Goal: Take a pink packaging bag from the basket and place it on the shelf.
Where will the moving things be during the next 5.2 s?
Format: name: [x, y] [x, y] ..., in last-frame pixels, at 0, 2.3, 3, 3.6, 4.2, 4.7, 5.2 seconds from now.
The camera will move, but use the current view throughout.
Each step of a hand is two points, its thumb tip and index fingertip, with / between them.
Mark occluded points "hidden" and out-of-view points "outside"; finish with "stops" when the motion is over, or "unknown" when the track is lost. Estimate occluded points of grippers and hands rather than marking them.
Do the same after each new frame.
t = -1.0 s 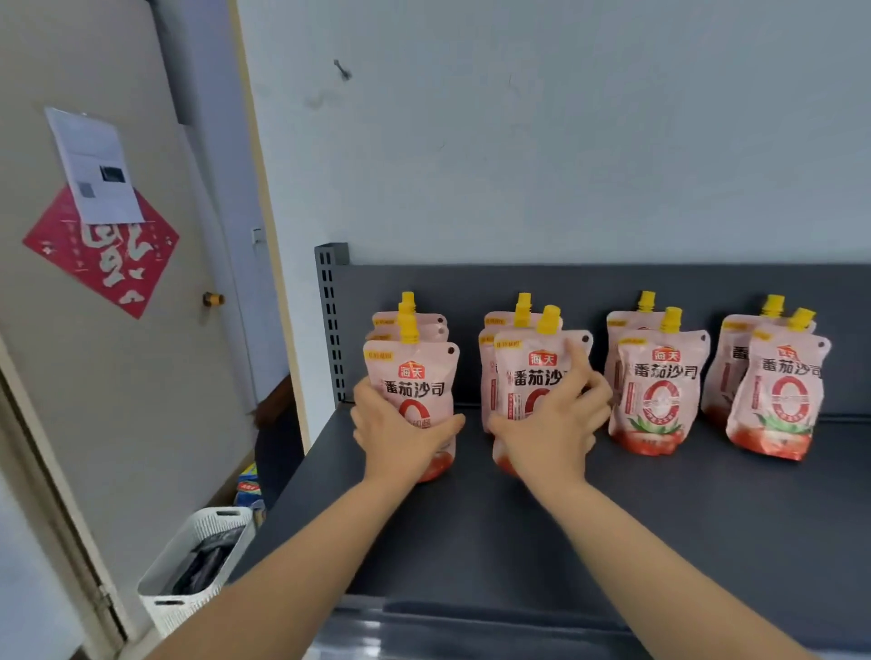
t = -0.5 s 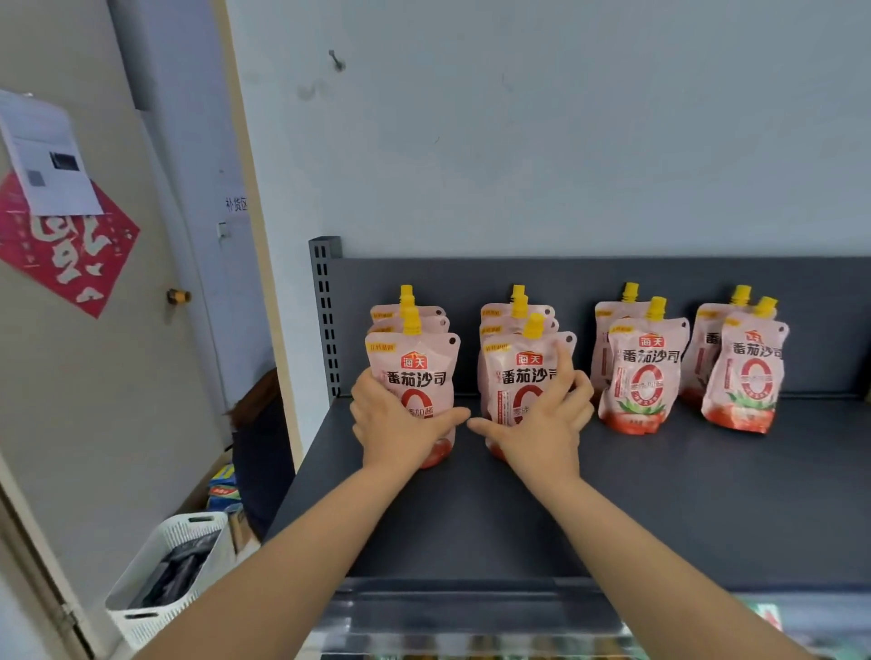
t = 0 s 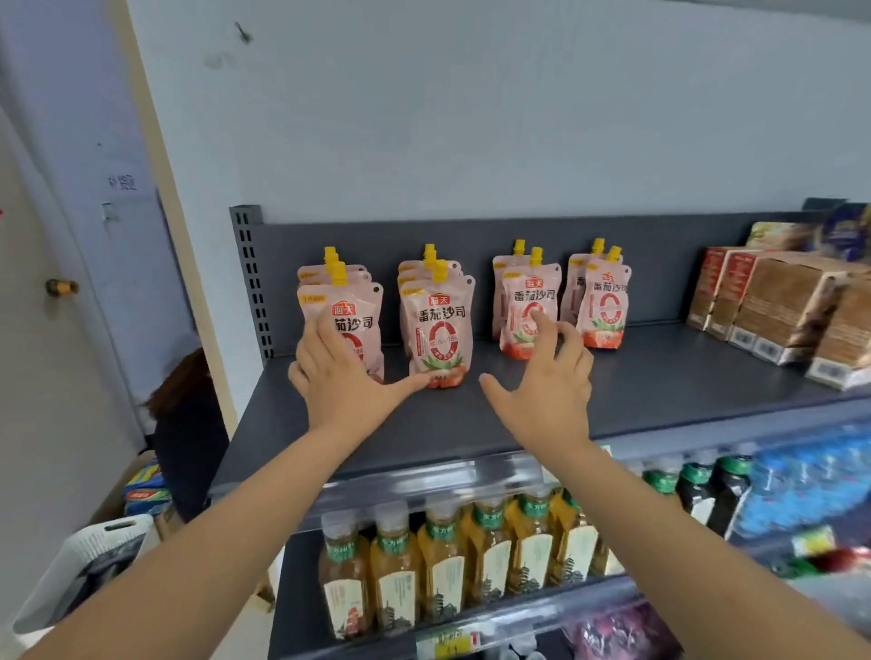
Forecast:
pink ketchup pouch: hidden outside outside [798, 560] [704, 480] [572, 332] [540, 322]
pink ketchup pouch: hidden outside outside outside [815, 353] [728, 320] [643, 317]
left hand: [429, 372]/[327, 304] outside/[770, 623] outside/[787, 604] [849, 606]/[764, 486] [751, 506]/[688, 387] [607, 338]/[550, 268] [569, 321]/[500, 271]
right hand: [484, 371]/[540, 312] outside outside [866, 563]/outside [754, 356]/[864, 318] [674, 321]/[771, 282] [603, 325]/[671, 281]

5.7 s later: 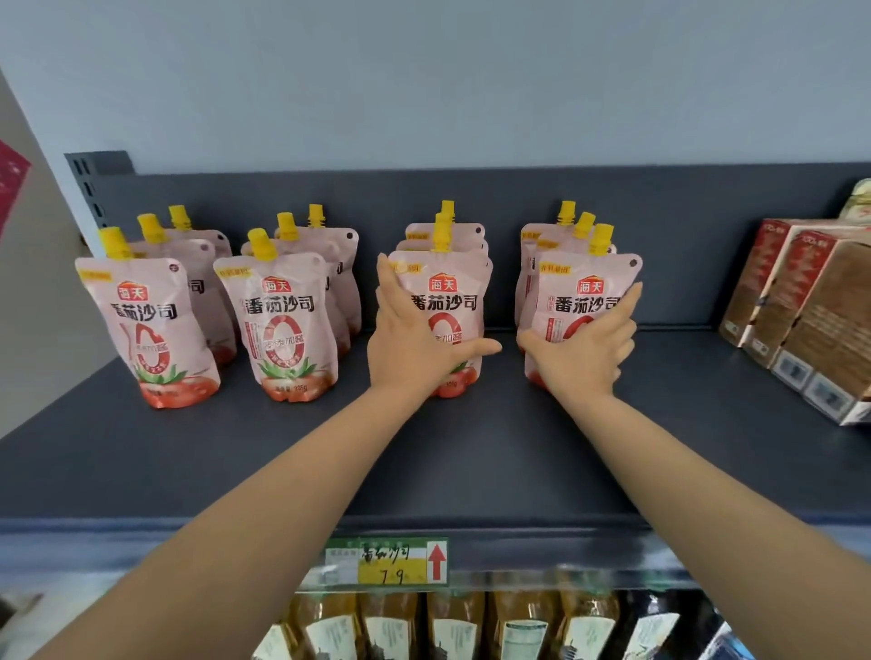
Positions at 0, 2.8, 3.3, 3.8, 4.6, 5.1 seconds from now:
left hand: [502, 339]/[385, 251] outside outside outside outside outside

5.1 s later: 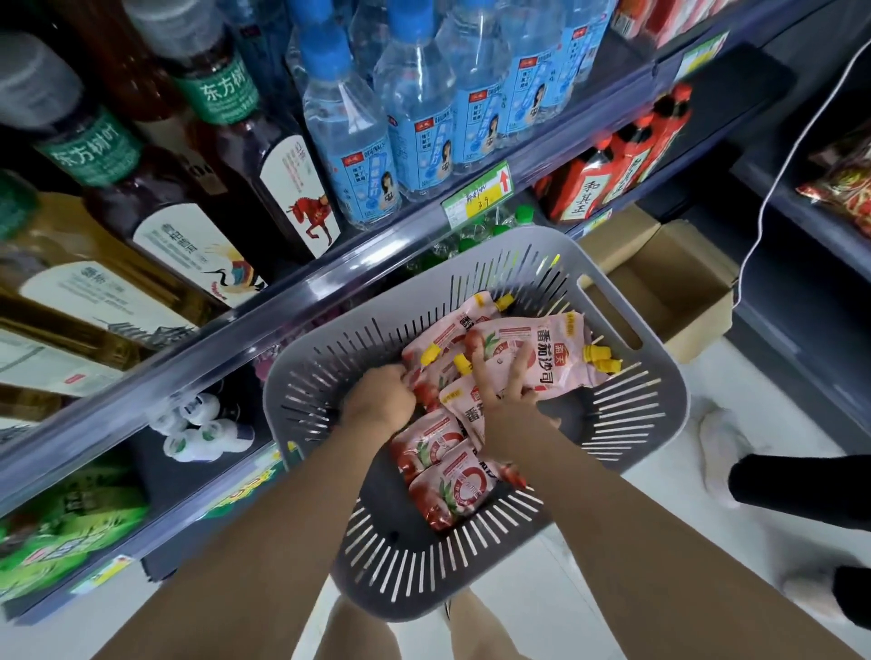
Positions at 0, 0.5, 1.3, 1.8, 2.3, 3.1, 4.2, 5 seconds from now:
pink ketchup pouch: [401, 378] [387, 402] [410, 439] [414, 440] [413, 420] [342, 390] hidden hidden
pink ketchup pouch: [487, 415] [493, 408] [516, 384] [545, 389] [532, 403] [500, 376] hidden hidden
left hand: [405, 383]/[412, 387] [382, 404]/[386, 397] [448, 454]/[377, 406] [449, 481]/[372, 395] [454, 445]/[382, 404] [398, 440]/[337, 341] unknown
right hand: [482, 446]/[480, 346] [467, 440]/[492, 365] [479, 398]/[513, 294] [509, 400]/[568, 325] [507, 411]/[577, 375] [444, 388]/[529, 344] unknown

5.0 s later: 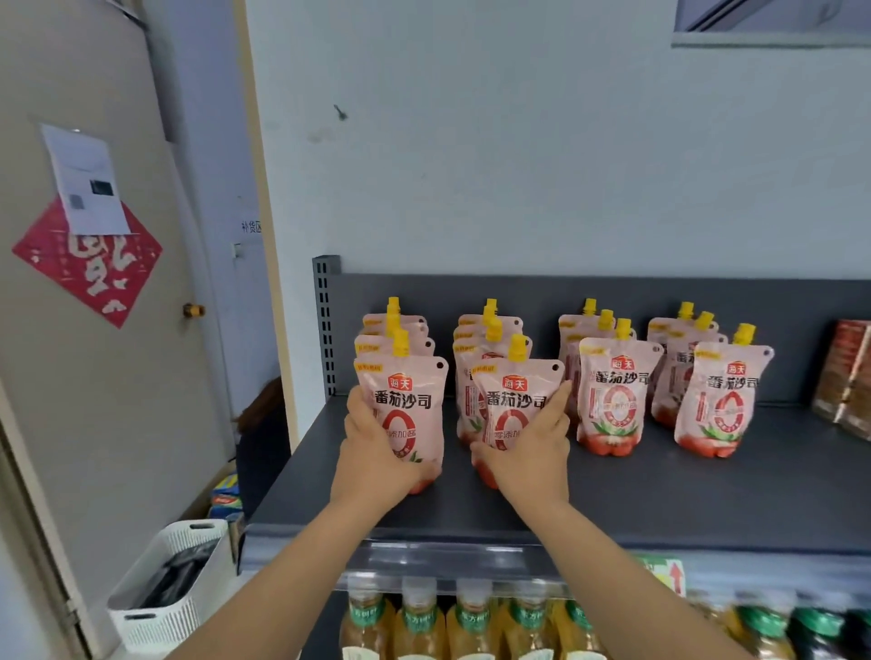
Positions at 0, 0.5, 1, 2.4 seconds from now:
left hand: [444, 467]/[372, 382] [451, 460]/[376, 371] [447, 466]/[347, 384] outside
right hand: [469, 439]/[569, 380] [468, 423]/[558, 363] [479, 433]/[570, 376] outside

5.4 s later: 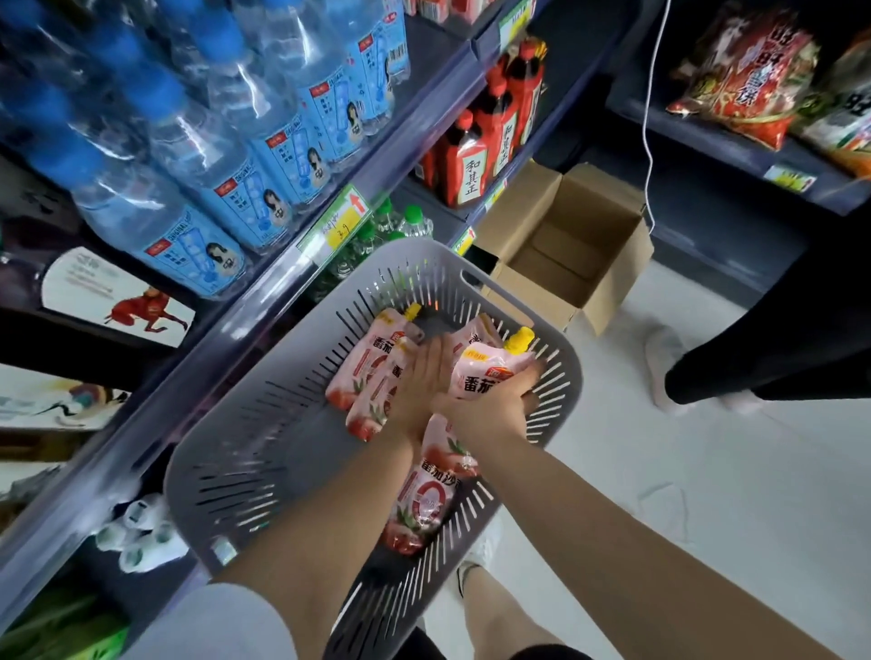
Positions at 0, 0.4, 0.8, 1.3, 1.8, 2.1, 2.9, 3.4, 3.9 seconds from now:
pink ketchup pouch: hidden hidden hidden [389, 350] [230, 487] outside hidden hidden hidden
pink ketchup pouch: [474, 401] [478, 402] [482, 402] [481, 385] [405, 458] outside hidden hidden hidden

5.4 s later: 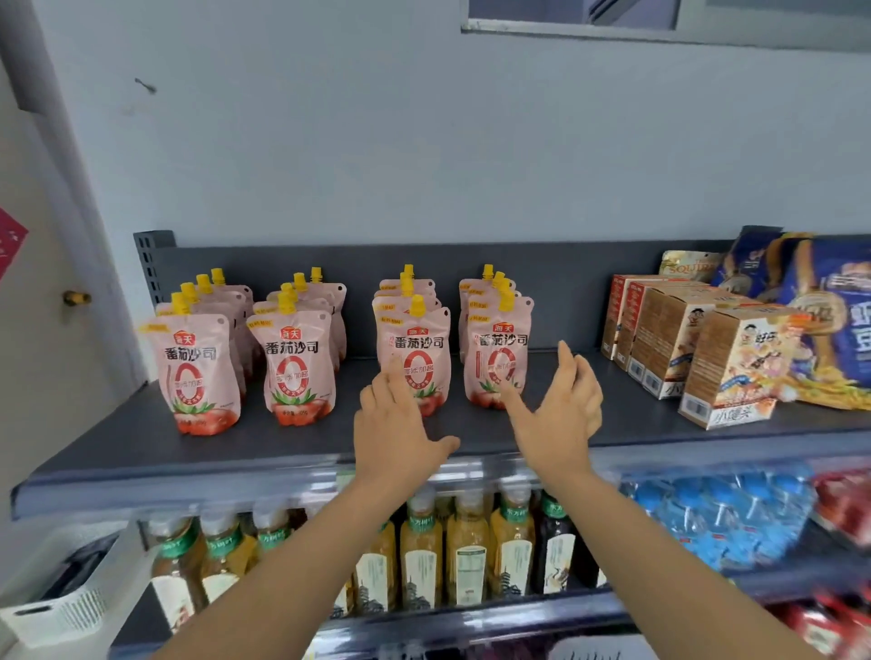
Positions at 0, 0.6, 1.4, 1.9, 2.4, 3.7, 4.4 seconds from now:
left hand: [462, 434]/[392, 352] outside/[609, 582] outside outside outside outside outside
right hand: [506, 379]/[565, 341] outside/[804, 659] outside outside outside outside outside

